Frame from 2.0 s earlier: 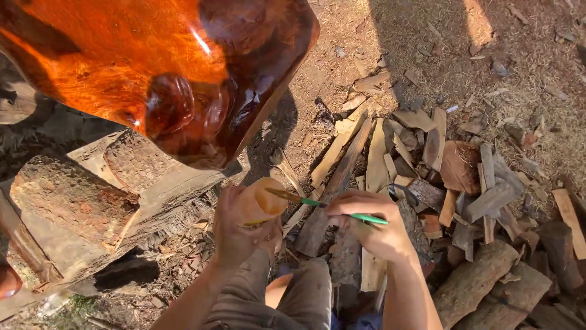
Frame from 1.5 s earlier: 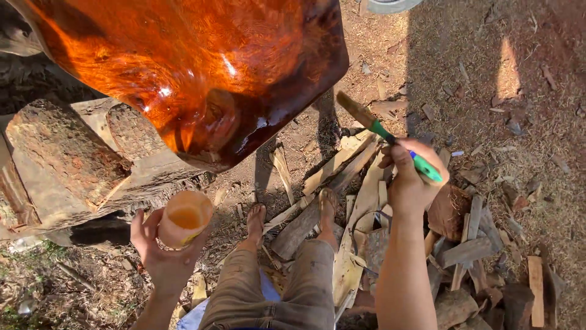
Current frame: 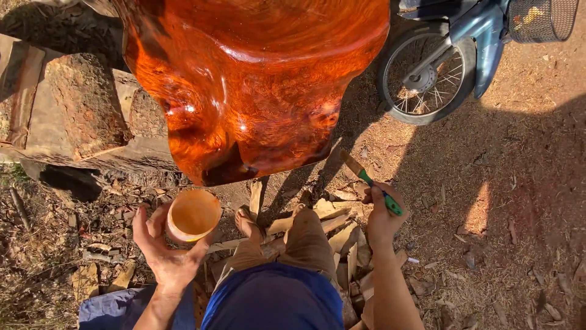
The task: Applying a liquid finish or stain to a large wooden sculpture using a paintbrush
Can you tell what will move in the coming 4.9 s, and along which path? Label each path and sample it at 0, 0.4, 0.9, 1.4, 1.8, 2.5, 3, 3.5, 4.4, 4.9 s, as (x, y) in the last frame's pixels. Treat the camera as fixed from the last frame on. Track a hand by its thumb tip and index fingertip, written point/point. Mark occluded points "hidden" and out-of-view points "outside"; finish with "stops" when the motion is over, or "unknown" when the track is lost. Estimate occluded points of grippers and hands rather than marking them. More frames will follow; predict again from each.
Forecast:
small plastic cup with yellow label: (192, 217) (210, 216) (264, 187) (172, 197) (169, 206) (172, 207) (179, 209) (180, 209) (220, 207) (237, 219)
green-handled paintbrush: (371, 183) (300, 222) (323, 187) (344, 119) (328, 119) (423, 106) (266, 127) (327, 128) (364, 135) (416, 96)
left hand: (209, 233)/(143, 210) (231, 229)/(163, 222) (272, 202)/(222, 176) (201, 209)/(107, 194) (194, 221)/(109, 204) (198, 220)/(114, 205) (204, 223)/(121, 206) (203, 225)/(122, 207) (237, 223)/(179, 204) (252, 231)/(199, 217)
right hand: (370, 188)/(370, 184) (305, 232)/(301, 224) (326, 197)/(317, 190) (352, 127)/(349, 120) (338, 138)/(338, 131) (427, 122)/(425, 120) (275, 153)/(272, 143) (324, 154)/(320, 148) (376, 136)/(372, 134) (436, 113)/(435, 107)

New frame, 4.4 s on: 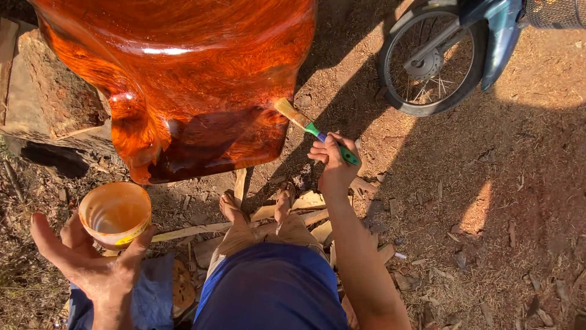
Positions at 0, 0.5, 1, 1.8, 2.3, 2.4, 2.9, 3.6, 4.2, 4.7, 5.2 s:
small plastic cup with yellow label: (115, 215) (139, 228) (155, 225) (185, 219) (224, 222) (228, 222) (225, 232) (209, 240) (190, 244) (178, 244) (164, 245)
green-handled paintbrush: (317, 133) (362, 95) (352, 101) (338, 144) (324, 140) (310, 134) (284, 166) (223, 191) (209, 186) (261, 161) (278, 145)
left hand: (148, 229)/(40, 218) (167, 238)/(71, 231) (180, 238)/(89, 231) (207, 236)/(123, 222) (243, 235)/(175, 216) (246, 236)/(180, 217) (248, 244)/(179, 227) (231, 252)/(162, 236) (215, 256)/(146, 241) (205, 256)/(133, 245) (192, 254)/(114, 247)
right hand: (329, 136)/(327, 133) (384, 117)/(384, 110) (369, 123)/(368, 117) (353, 143)/(346, 148) (326, 158)/(325, 149) (317, 154)/(312, 148) (294, 176)/(286, 171) (239, 202)/(231, 198) (221, 199)/(211, 193) (266, 170)/(260, 163) (286, 152)/(280, 144)

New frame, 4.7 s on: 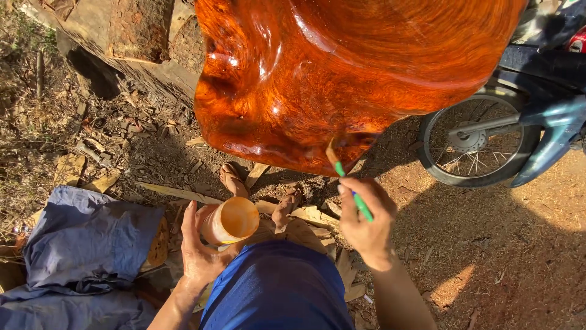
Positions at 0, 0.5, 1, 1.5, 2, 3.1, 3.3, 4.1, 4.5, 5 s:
small plastic cup with yellow label: (228, 221) (219, 217) (247, 197) (275, 193) (251, 187) (206, 200) (209, 200) (216, 202) (217, 209) (219, 215)
green-handled paintbrush: (347, 182) (365, 173) (340, 224) (346, 229) (358, 154) (361, 158) (317, 123) (366, 160) (340, 161) (336, 172)
left hand: (245, 241)/(192, 205) (237, 236)/(179, 202) (257, 218)/(201, 184) (285, 214)/(238, 180) (262, 208)/(200, 165) (225, 215)/(149, 184) (226, 217)/(152, 186) (227, 222)/(164, 189) (228, 227)/(164, 197) (232, 231)/(169, 201)
right hand: (347, 191)/(346, 183) (369, 182)/(369, 173) (336, 232)/(338, 223) (342, 229)/(343, 230) (368, 170)/(367, 163) (356, 155)/(358, 159) (319, 134)/(323, 138) (362, 174)/(365, 171) (341, 176)/(343, 166) (334, 183)/(336, 177)

